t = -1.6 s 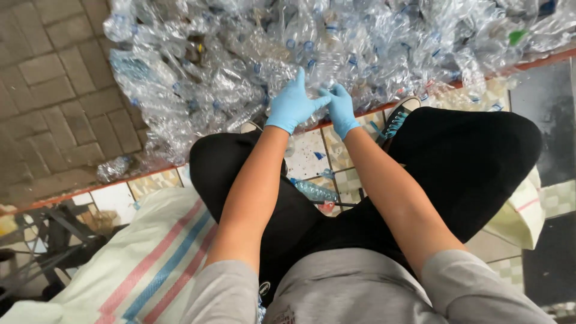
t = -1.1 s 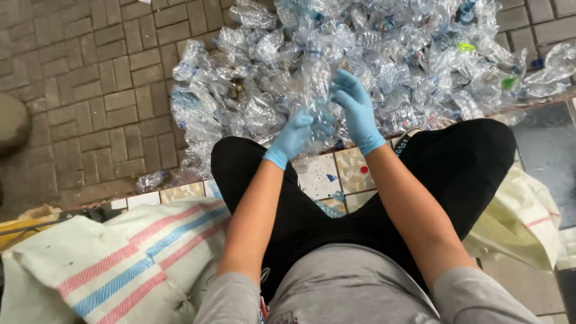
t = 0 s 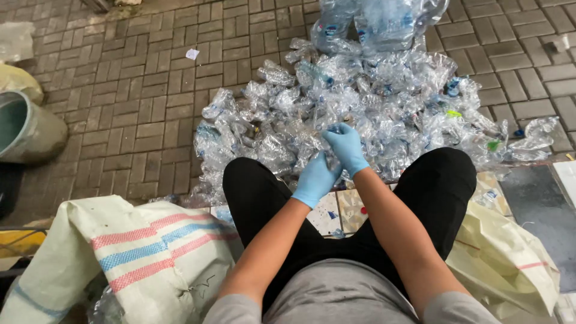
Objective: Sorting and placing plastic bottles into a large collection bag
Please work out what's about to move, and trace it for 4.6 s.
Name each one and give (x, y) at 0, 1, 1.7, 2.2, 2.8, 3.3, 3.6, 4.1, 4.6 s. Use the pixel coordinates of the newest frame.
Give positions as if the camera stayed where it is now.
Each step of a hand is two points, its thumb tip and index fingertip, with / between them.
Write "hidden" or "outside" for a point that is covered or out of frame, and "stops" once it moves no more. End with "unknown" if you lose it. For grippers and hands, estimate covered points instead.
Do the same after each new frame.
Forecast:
clear plastic bottle: (331, 151) (323, 158) (322, 149) (343, 168) (314, 153) (319, 138) (316, 135) (321, 122) (316, 127)
left hand: (342, 163)/(330, 161) (311, 147)/(335, 164) (326, 157)/(321, 155) (317, 157)/(335, 180) (305, 146)/(322, 157) (330, 155)/(326, 149) (323, 148)/(318, 135) (321, 142)/(317, 131) (317, 131)/(317, 124)
right hand: (321, 134)/(328, 130) (320, 128)/(320, 128) (307, 139)/(314, 136) (347, 146)/(318, 133) (313, 127)/(316, 129) (308, 127)/(312, 123) (304, 127)/(313, 120) (311, 118)/(321, 116) (303, 120)/(312, 113)

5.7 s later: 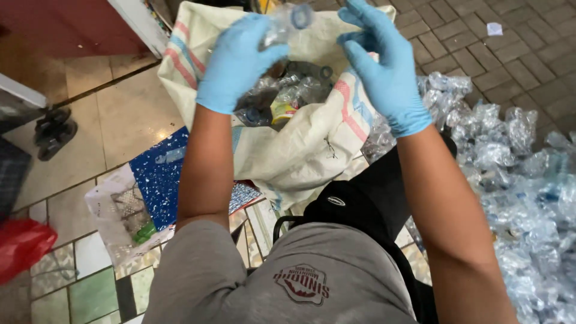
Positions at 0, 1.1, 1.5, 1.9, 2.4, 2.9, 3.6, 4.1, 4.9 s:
blue-tinted plastic bottle with blue neck: hidden (359, 265) (359, 265) (385, 271) (422, 281) (505, 266) (488, 280) (501, 261) (496, 259)
left hand: (282, 48)/(268, 20) (469, 197)/(489, 180) unknown

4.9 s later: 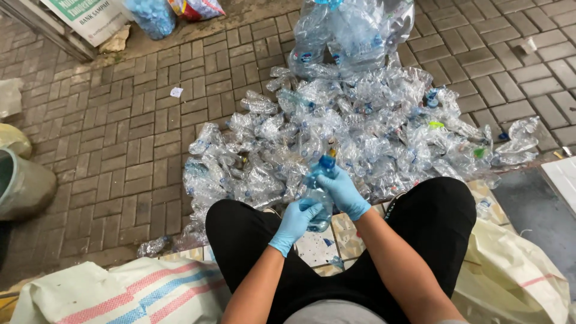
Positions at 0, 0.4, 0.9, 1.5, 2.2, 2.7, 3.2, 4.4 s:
blue-tinted plastic bottle with blue neck: (320, 192) (318, 191) (324, 163) (323, 141) (325, 142) (320, 143) (331, 156) (323, 149)
left hand: (328, 206)/(323, 206) (337, 207)/(319, 188) (330, 163)/(328, 168) (334, 162)/(331, 157) (337, 165)/(335, 161) (339, 169)/(326, 155) (339, 173)/(331, 164) (331, 169)/(328, 167)
right hand: (315, 174)/(315, 166) (310, 171)/(312, 156) (310, 139)/(317, 127) (310, 135)/(311, 121) (321, 138)/(323, 126) (327, 130)/(322, 110) (316, 143)/(319, 131) (322, 151)/(320, 124)

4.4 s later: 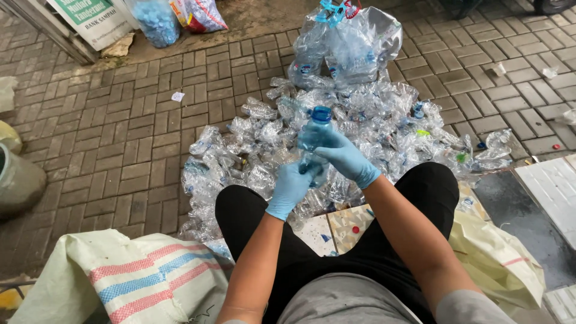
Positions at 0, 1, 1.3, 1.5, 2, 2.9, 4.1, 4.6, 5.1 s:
blue-tinted plastic bottle with blue neck: (316, 148) (322, 151) (323, 152) (324, 158) (325, 190) (334, 178) (320, 164) (335, 195) (309, 151)
left hand: (322, 169)/(319, 168) (337, 188)/(318, 166) (336, 182)/(319, 172) (337, 184)/(328, 172) (328, 218)/(337, 201) (323, 190)/(334, 198) (341, 181)/(336, 181) (332, 203)/(341, 208) (324, 166)/(316, 160)
right hand: (315, 151)/(313, 126) (315, 151)/(323, 139) (314, 151)/(321, 138) (325, 147)/(310, 134) (325, 164)/(311, 151) (330, 142)/(322, 136) (312, 163)/(317, 159) (334, 156)/(322, 156) (301, 133)/(304, 132)

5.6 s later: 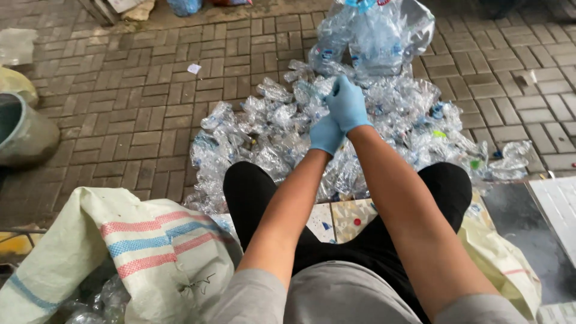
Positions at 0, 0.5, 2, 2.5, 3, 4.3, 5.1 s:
blue-tinted plastic bottle with blue neck: (335, 101) (297, 124) hidden hidden hidden hidden hidden
clear plastic bottle: hidden hidden hidden hidden hidden (338, 165) (328, 132)
left hand: (340, 128)/(340, 127) (307, 144)/(303, 145) outside unknown
right hand: (331, 96)/(337, 93) (288, 106)/(289, 108) (232, 202)/(224, 201) (323, 164)/(318, 165) (339, 220)/(342, 222) (334, 182)/(344, 180) (342, 154)/(345, 130)

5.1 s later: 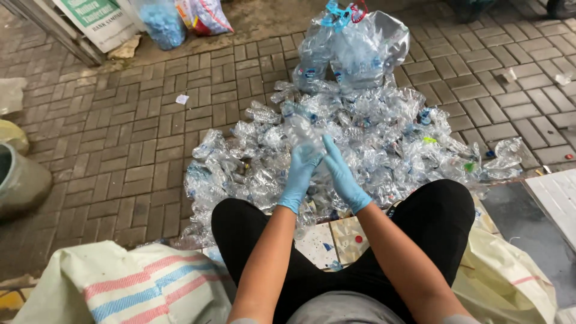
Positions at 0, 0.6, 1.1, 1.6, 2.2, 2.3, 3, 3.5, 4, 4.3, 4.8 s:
clear plastic bottle: (306, 138) (332, 145) (330, 138) (338, 140) (331, 136) (327, 138) (319, 153) (318, 162) (318, 162) (311, 147) (323, 179)
left hand: (325, 150)/(311, 142) (346, 167)/(349, 148) (342, 157)/(325, 135) (351, 180)/(337, 151) (348, 166)/(336, 151) (347, 164)/(340, 157) (336, 180)/(318, 162) (323, 187)/(331, 173) (332, 182)/(333, 168) (329, 163)/(309, 148) (325, 198)/(335, 207)
right hand: (321, 158)/(322, 135) (324, 121)/(321, 106) (319, 119)/(330, 103) (336, 137)/(317, 116) (314, 123)/(328, 114) (318, 118)/(324, 114) (312, 137)/(313, 132) (326, 134)/(305, 134) (312, 138)/(314, 138) (297, 132)/(301, 130) (361, 132)/(314, 146)

